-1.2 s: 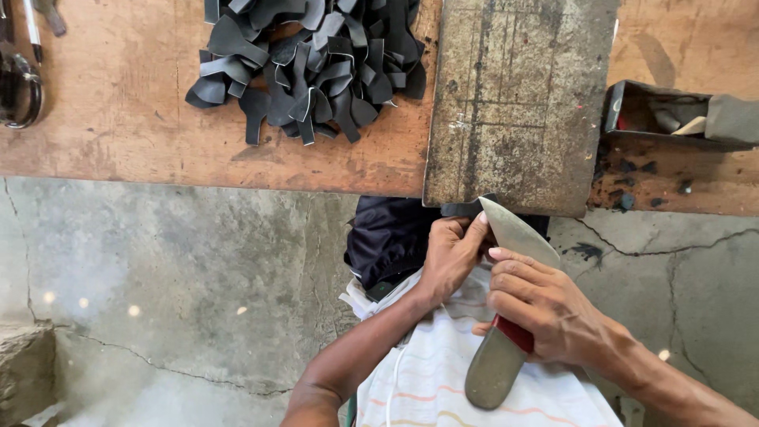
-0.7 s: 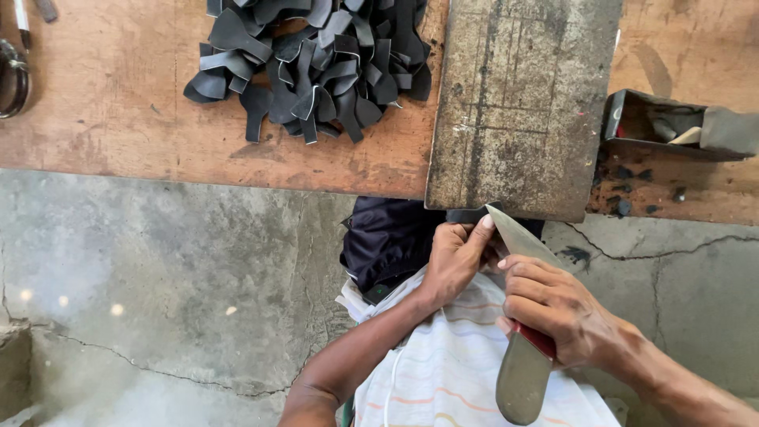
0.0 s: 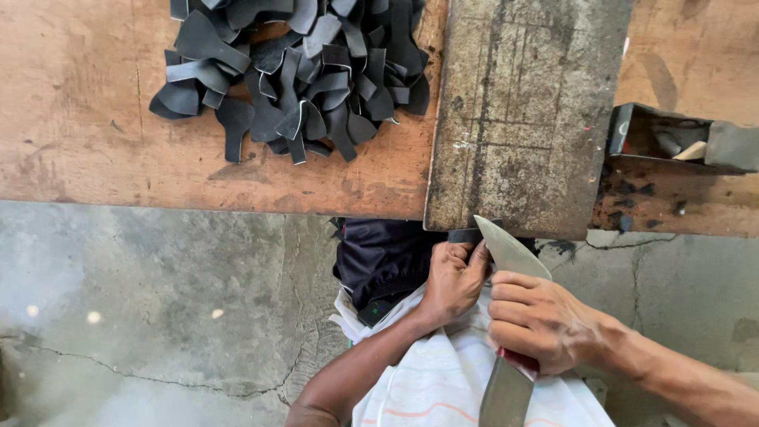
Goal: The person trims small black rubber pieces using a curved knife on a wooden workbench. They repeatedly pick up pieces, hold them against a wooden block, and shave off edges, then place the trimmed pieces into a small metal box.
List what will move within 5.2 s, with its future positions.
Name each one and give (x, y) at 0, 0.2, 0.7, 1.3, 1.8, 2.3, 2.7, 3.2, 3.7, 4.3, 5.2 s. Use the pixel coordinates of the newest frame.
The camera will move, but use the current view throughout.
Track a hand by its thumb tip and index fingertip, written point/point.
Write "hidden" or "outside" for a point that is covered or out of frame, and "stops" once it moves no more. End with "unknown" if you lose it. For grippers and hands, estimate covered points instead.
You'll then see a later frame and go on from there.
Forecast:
curved steel knife with red grip: (519, 323) (510, 313) (514, 319) (516, 320) (495, 312) (512, 315) (516, 318) (552, 282) (506, 321) (509, 323) (478, 301)
small black rubber piece: (470, 235) (466, 239) (457, 227) (459, 237) (444, 240) (447, 227) (453, 228) (458, 237) (446, 224) (452, 228) (442, 242)
left hand: (489, 240)/(485, 266) (489, 249)/(492, 267) (479, 232)/(486, 258) (483, 243)/(480, 266) (468, 252)/(481, 260) (467, 233)/(474, 257) (477, 238)/(479, 258) (470, 246)/(484, 262) (466, 230)/(480, 251) (470, 233)/(483, 249) (475, 268)/(472, 266)
right hand: (502, 353)/(508, 334) (499, 341)/(498, 323) (497, 342)/(504, 330) (502, 349)/(509, 332) (479, 342)/(482, 325) (486, 334)/(490, 324) (496, 330)/(496, 321) (505, 314)/(522, 303) (481, 342)/(491, 336) (481, 348)/(491, 337) (467, 326)/(468, 310)

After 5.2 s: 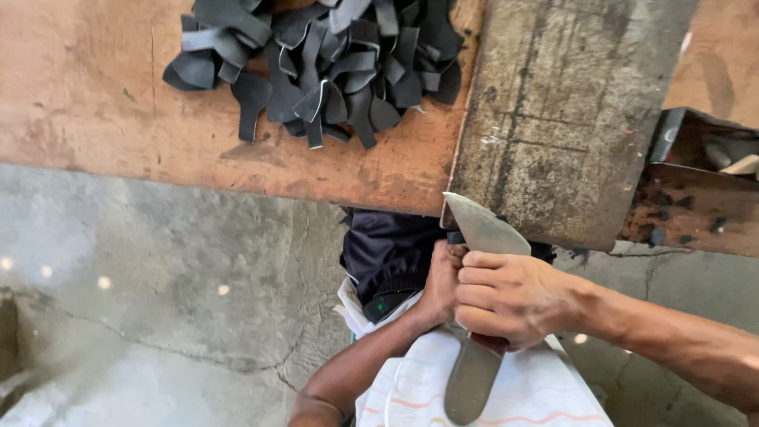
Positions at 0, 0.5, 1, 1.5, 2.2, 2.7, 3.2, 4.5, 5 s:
curved steel knife with red grip: (491, 304) (507, 311) (519, 322) (510, 309) (533, 326) (492, 262) (575, 271) (533, 315) (528, 326)
small black rubber piece: (457, 237) (463, 234) (462, 235) (446, 230) (469, 234) (449, 239) (485, 211) (460, 224) (465, 216)
left hand: (489, 267)/(486, 265) (486, 245)/(486, 265) (483, 246)/(483, 269) (476, 242)/(485, 260) (496, 239)/(495, 254) (480, 259)/(475, 265) (503, 232)/(516, 246) (479, 225)/(473, 224) (461, 228)/(468, 241)
right hand: (478, 328)/(480, 312) (492, 341)/(498, 326) (499, 350)/(514, 336) (496, 337)/(501, 325) (513, 354)/(520, 339) (483, 302)/(479, 286) (534, 276)/(550, 270) (502, 349)/(514, 336) (509, 366)/(510, 346)

